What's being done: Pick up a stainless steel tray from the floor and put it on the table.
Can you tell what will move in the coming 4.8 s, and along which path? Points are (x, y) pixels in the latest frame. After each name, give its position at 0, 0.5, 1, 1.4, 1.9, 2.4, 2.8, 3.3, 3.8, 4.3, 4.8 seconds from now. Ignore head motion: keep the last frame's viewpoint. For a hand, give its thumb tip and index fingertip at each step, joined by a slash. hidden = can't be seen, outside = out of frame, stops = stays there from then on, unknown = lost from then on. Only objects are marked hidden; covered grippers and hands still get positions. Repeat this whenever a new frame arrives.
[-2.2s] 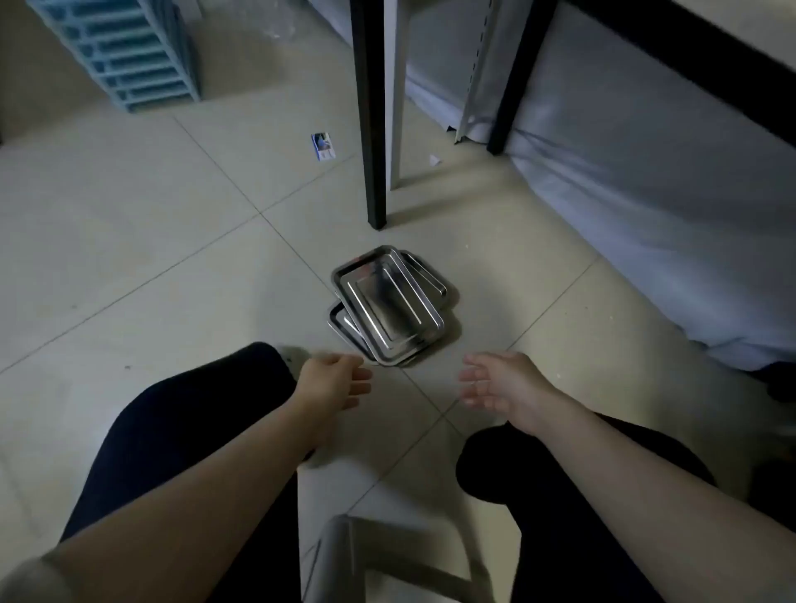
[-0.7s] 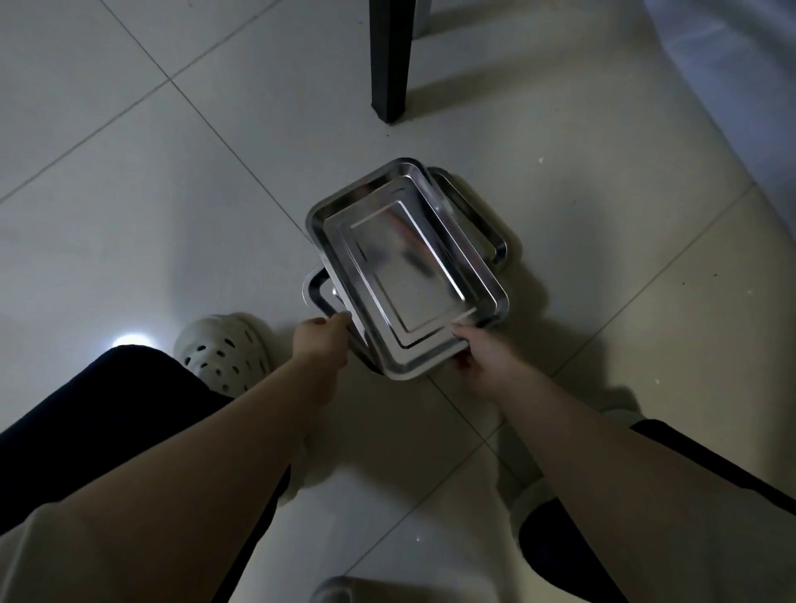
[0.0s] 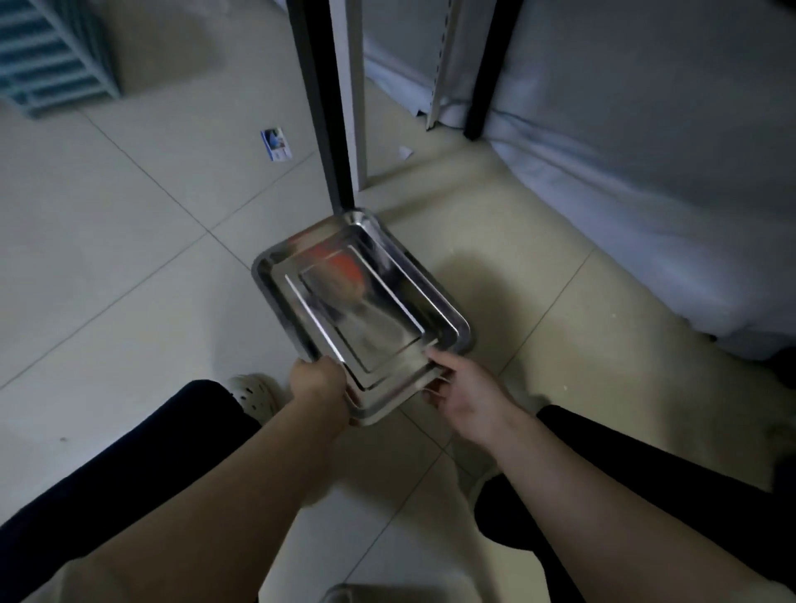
stainless steel tray: (361, 311) (375, 327) outside hidden outside outside outside outside outside outside outside
left hand: (331, 361)/(326, 358) (289, 463)/(316, 462) unknown
right hand: (421, 355)/(418, 355) (535, 439)/(513, 419) unknown

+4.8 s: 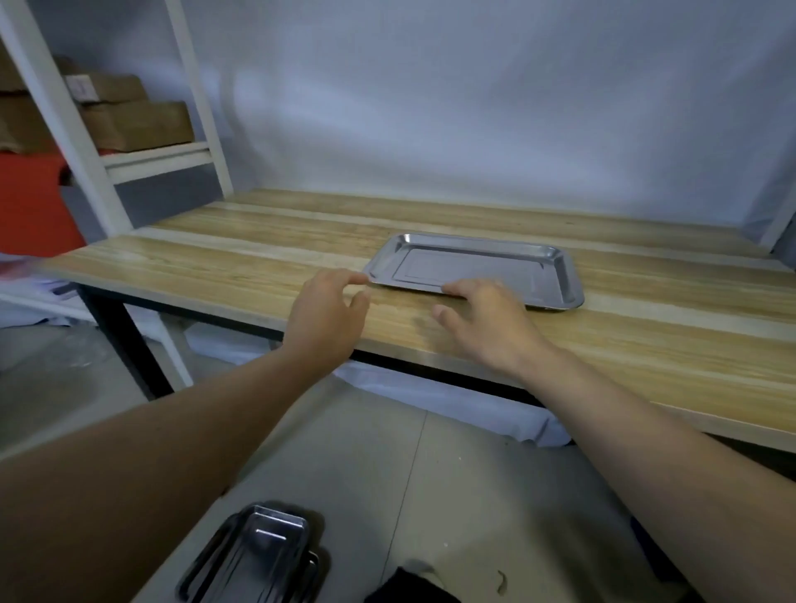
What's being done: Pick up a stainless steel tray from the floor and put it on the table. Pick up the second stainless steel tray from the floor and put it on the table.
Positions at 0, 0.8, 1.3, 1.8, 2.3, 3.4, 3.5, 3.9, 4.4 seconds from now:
stainless steel tray: (259, 562) (259, 562) (259, 562) (259, 562) (250, 580) (262, 580) (262, 580) (265, 578) (264, 573)
left hand: (363, 287)/(365, 272) (122, 480)/(140, 464) (141, 579)/(155, 570) outside outside outside outside outside outside
right hand: (434, 304)/(440, 283) (213, 491)/(203, 495) (260, 528)/(236, 536) (264, 590)/(246, 596) outside (280, 602)/outside (283, 601)/outside (284, 594)/(291, 593) (278, 585)/(283, 590)

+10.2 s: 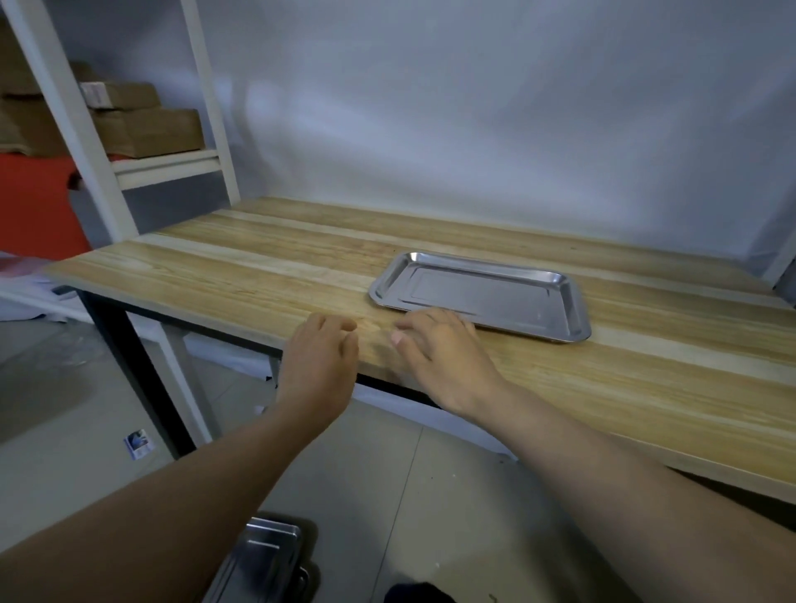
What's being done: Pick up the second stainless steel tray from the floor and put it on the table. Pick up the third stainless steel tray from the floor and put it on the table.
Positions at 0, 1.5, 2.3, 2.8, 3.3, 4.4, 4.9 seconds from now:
stainless steel tray: (257, 567) (257, 567) (239, 588) (244, 589) (248, 589) (217, 526) (173, 429)
left hand: (349, 330)/(353, 320) outside outside outside outside (126, 554)/(140, 590) (28, 474)/(50, 533)
right hand: (395, 329)/(394, 321) (254, 579)/(246, 592) outside outside outside (265, 526)/(279, 520) (241, 460)/(231, 464)

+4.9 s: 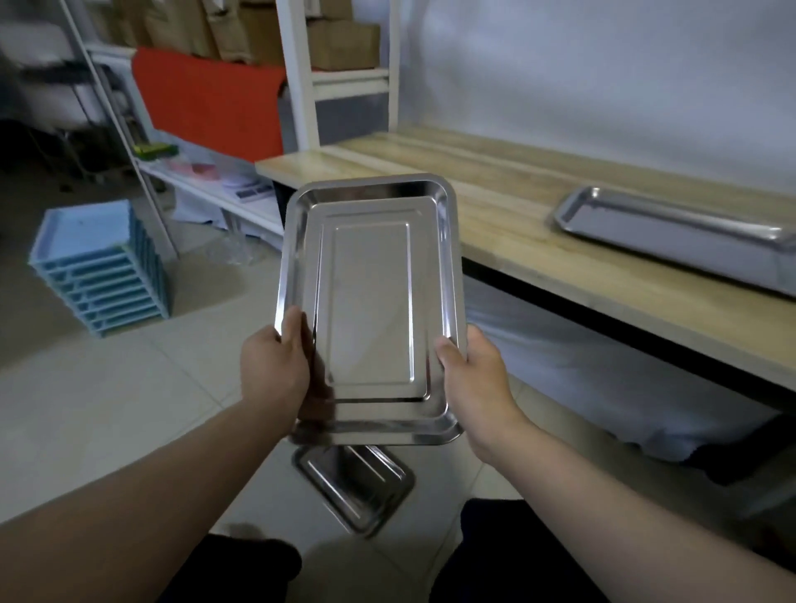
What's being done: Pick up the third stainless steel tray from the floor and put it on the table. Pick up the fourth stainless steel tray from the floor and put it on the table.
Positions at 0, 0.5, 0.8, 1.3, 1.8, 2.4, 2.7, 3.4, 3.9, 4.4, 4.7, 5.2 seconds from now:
stainless steel tray: (372, 305) (589, 226) (724, 214) (711, 235) (718, 231) (694, 218) (687, 228) stops
left hand: (291, 305)/(302, 351) (496, 197)/(495, 249) (599, 217)/(610, 230) (617, 235)/(612, 230) (557, 240)/(564, 211) (559, 239)/(560, 183) (599, 241)/(569, 196) (593, 233)/(567, 222) (486, 241)/(489, 237) (327, 382)/(325, 379) (310, 439)/(318, 440) (311, 482)/(316, 483)
right hand: (442, 336)/(431, 338) (689, 279)/(665, 277) outside/(793, 262) outside (637, 215)/(683, 214) (728, 257)/(691, 251) (738, 258)/(705, 246) (645, 247)/(654, 232) (516, 255)/(504, 242) (395, 374)/(385, 367) (393, 417)/(375, 410) (387, 458)/(375, 454)

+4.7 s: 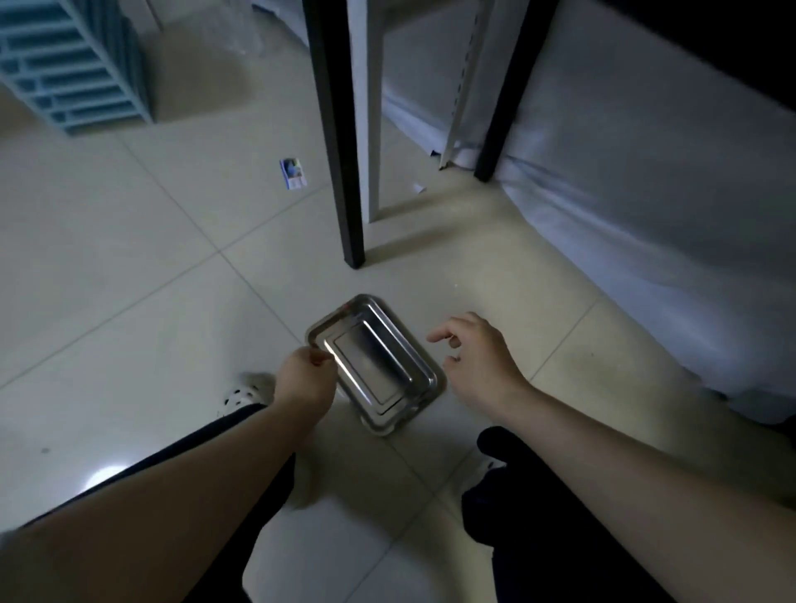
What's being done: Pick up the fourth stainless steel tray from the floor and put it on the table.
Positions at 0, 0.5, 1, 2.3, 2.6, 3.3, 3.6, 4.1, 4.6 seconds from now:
stainless steel tray: (376, 363) (376, 363) (365, 356) (372, 356) (367, 351) (406, 336) (415, 340) (563, 274) hidden
left hand: (326, 360)/(338, 361) (324, 387)/(331, 392) (342, 378)/(345, 389) (351, 383)/(353, 390) (340, 374)/(336, 383) (357, 369)/(354, 381) (343, 380)/(352, 392) (326, 357)/(372, 366) unknown
right hand: (455, 358)/(429, 340) (424, 376)/(409, 365) (409, 372)/(418, 357) (402, 357)/(415, 358) (397, 340)/(403, 355) (464, 325)/(478, 359) (513, 335)/(532, 396) outside unknown

